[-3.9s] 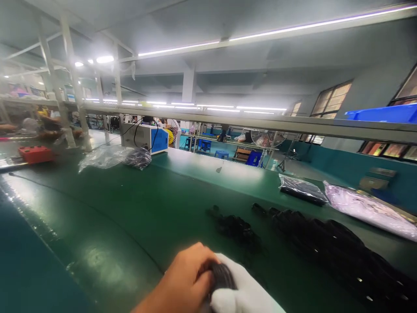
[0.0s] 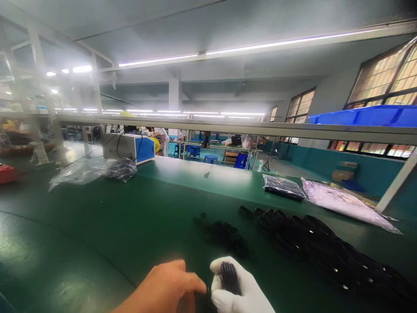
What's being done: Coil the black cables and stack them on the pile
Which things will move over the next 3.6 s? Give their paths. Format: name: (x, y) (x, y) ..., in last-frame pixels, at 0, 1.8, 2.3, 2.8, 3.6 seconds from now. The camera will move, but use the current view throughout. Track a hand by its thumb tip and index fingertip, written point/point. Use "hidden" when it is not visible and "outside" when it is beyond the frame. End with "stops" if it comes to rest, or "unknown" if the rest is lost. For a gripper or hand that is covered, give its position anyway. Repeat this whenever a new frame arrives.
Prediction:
black cable: (229, 280) (215, 299) (209, 293) (205, 291) (204, 287)
left hand: outside/(207, 305) (204, 283)/(218, 283) (198, 273)/(210, 274) (206, 266)/(207, 269) (195, 278)/(199, 281)
right hand: (217, 302)/(208, 268) (219, 276)/(200, 290) unknown

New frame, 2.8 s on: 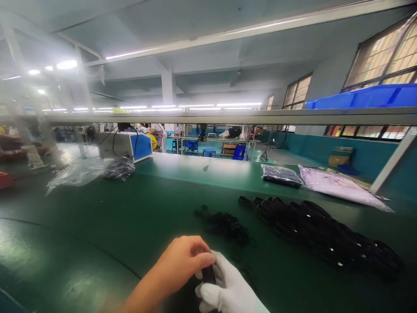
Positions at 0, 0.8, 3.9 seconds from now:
black cable: (208, 278) (206, 275) (283, 204)
left hand: (207, 256)/(208, 259) (198, 268)/(202, 270) (117, 272)/(136, 257)
right hand: (200, 283)/(197, 259) (209, 294)/(197, 271) (287, 222)/(285, 211)

